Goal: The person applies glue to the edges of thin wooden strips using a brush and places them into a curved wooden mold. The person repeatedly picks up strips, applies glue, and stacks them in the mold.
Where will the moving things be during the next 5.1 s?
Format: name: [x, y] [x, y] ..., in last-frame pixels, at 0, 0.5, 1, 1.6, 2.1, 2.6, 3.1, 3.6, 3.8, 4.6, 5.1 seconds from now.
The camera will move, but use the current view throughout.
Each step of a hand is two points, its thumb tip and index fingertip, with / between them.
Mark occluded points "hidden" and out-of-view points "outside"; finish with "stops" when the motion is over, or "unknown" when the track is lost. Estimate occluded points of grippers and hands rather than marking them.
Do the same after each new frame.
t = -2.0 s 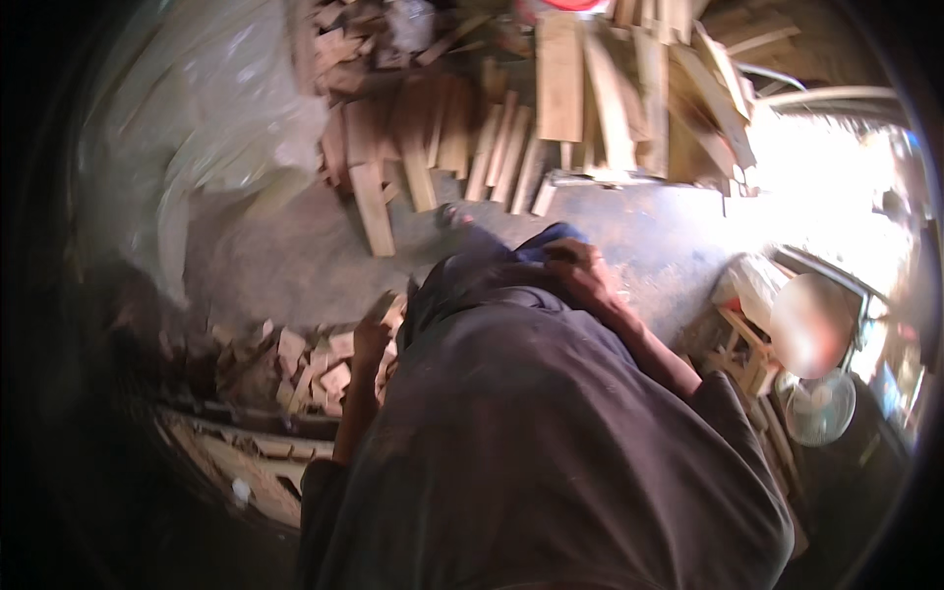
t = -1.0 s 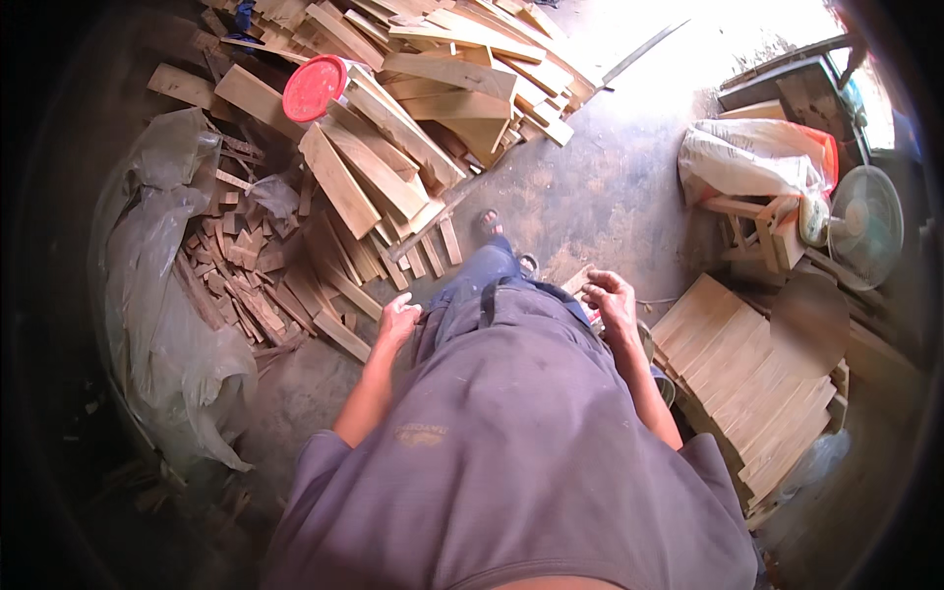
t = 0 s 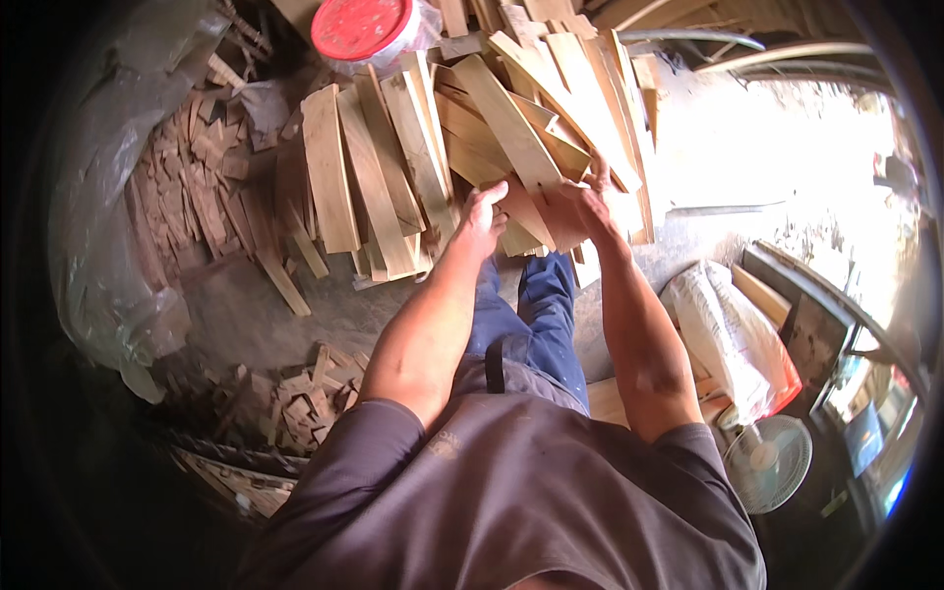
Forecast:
wide pale board with a round knot: [479, 147] [479, 147] [479, 147] [479, 147] [479, 147] [479, 147] [479, 147] [479, 147] [494, 195] [467, 203] [442, 311]
pale plank with a dark crack mark: [516, 145] [482, 181] [418, 201] [389, 189] [382, 183] [395, 175] [425, 177] [425, 177] [425, 177] hidden hidden
narrow pale wooden slat: hidden hidden [440, 199] [422, 220] [414, 214] [420, 197] [450, 195] [450, 195] [450, 195] hidden hidden
long tapered wooden plank: hidden hidden [443, 305] [430, 294] [423, 294] [400, 310] [364, 387] [338, 334] [358, 249] [354, 221] [354, 221]
thin brownish wooden strip: [524, 112] [524, 112] [524, 112] [524, 112] [524, 112] [524, 112] [524, 112] [524, 112] [465, 98] [413, 108] [413, 108]
left hand: [503, 185]/[497, 189] [474, 203]/[487, 197] [437, 240]/[427, 219] [376, 250]/[404, 240] [370, 253]/[394, 240] [373, 271]/[389, 268] [337, 431]/[342, 412] [323, 404]/[324, 385] [346, 301]/[334, 286] [414, 236]/[418, 229] [415, 291]/[428, 274]
right hand: [562, 185]/[592, 155] [525, 207]/[524, 200] [448, 319]/[464, 291] [479, 276]/[486, 261] [540, 239]/[554, 232] [449, 273]/[453, 264] [525, 240]/[518, 242] [497, 249]/[502, 249] [483, 257]/[497, 250] [489, 271]/[490, 265] [482, 238]/[467, 240]

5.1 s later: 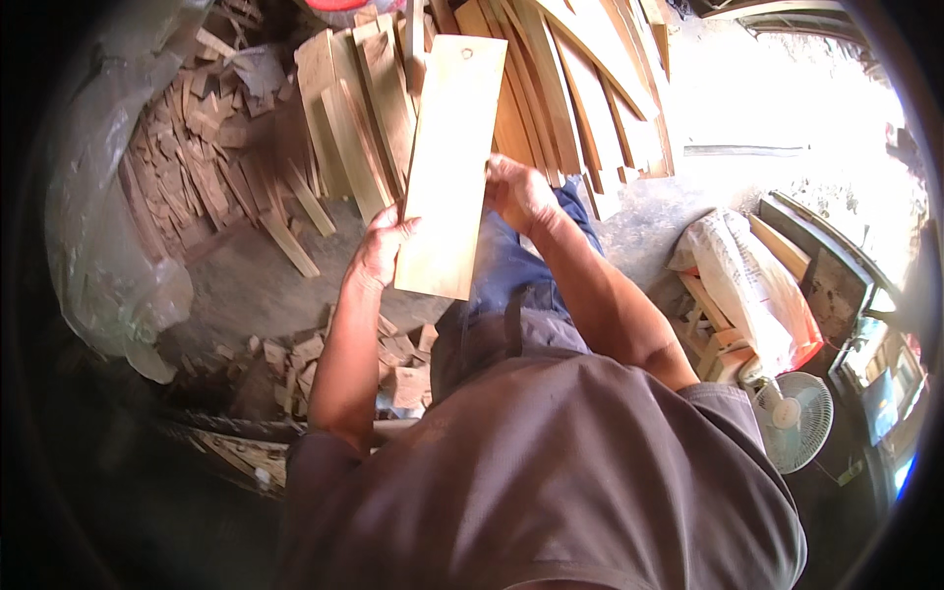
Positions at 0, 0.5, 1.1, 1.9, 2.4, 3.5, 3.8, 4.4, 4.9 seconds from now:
wide pale board with a round knot: [450, 167] [470, 395] [295, 466] [227, 461] [206, 454] [217, 454] [209, 481] [211, 471] [212, 459]
left hand: [422, 217]/[435, 200] [479, 380]/[457, 328] [380, 435]/[336, 444] [294, 434]/[298, 422] [244, 460]/[243, 448] [244, 430]/[245, 426] [246, 469]/[249, 466] [223, 446]/[225, 446] [237, 439]/[241, 439]
right hand: [493, 160]/[477, 164] [488, 187]/[478, 204] [267, 357]/[264, 360] [219, 419]/[217, 410] [157, 416]/[160, 413] [212, 423]/[212, 422] [210, 441]/[215, 440] [182, 420]/[185, 421] [181, 419]/[182, 418]

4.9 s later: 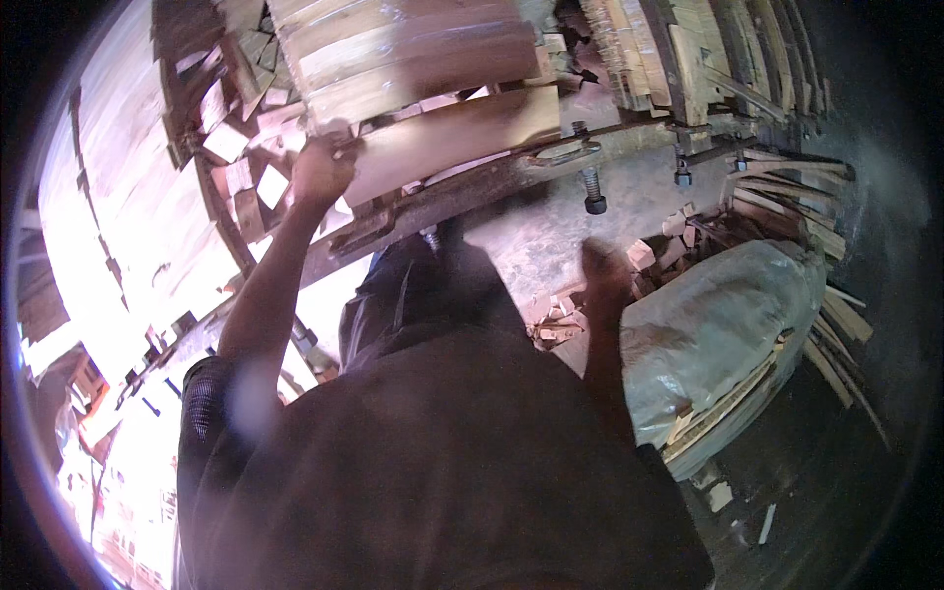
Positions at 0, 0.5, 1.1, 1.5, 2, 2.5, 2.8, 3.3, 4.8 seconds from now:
left hand: [352, 149]/[348, 136] [311, 176]/[314, 172] [304, 172]/[303, 170] [313, 172]/[314, 166] [322, 176]/[314, 171] [314, 176]/[319, 166] [313, 175]/[320, 166] [316, 177]/[323, 167] [312, 171]/[314, 162]
right hand: [586, 255]/[590, 245] [546, 114]/[552, 113] [540, 96]/[537, 96] [543, 94]/[545, 92] [548, 93]/[549, 92] [545, 96]/[542, 99] [546, 95]/[544, 96] [541, 92]/[541, 94] [549, 113]/[544, 108]

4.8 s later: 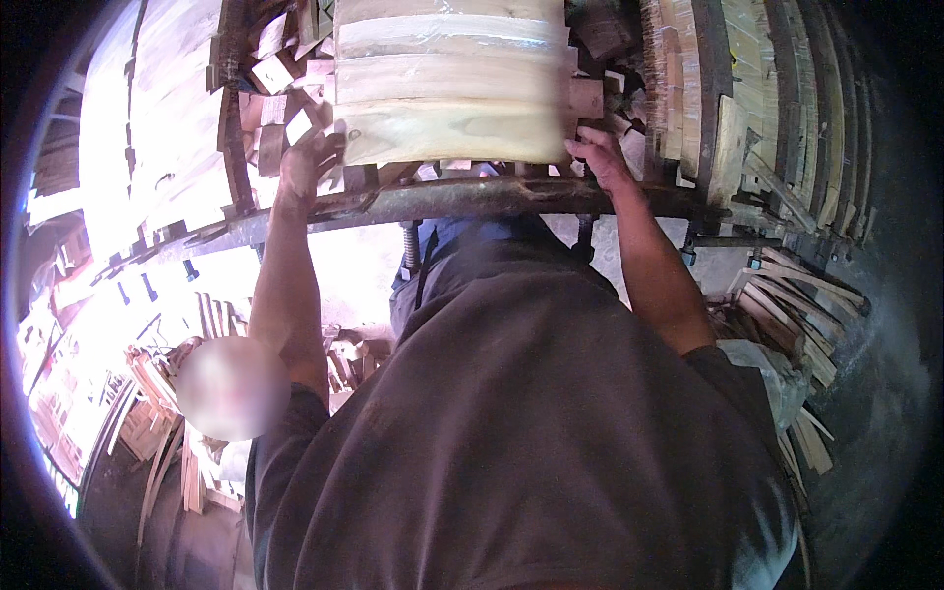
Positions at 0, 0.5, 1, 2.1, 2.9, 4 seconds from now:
wide pale board with a round knot: [454, 131] [460, 127] [447, 105] [172, 176] stops
left hand: [320, 133]/[328, 124] [317, 132]/[327, 126] [283, 149]/[290, 133] [201, 213]/[200, 215] [348, 98]/[330, 80] [347, 97]/[335, 78]
right hand: [568, 145]/[567, 139] [579, 143]/[577, 135] [593, 95]/[590, 80] [536, 131]/[531, 124] [563, 101]/[561, 104] [573, 90]/[571, 91]

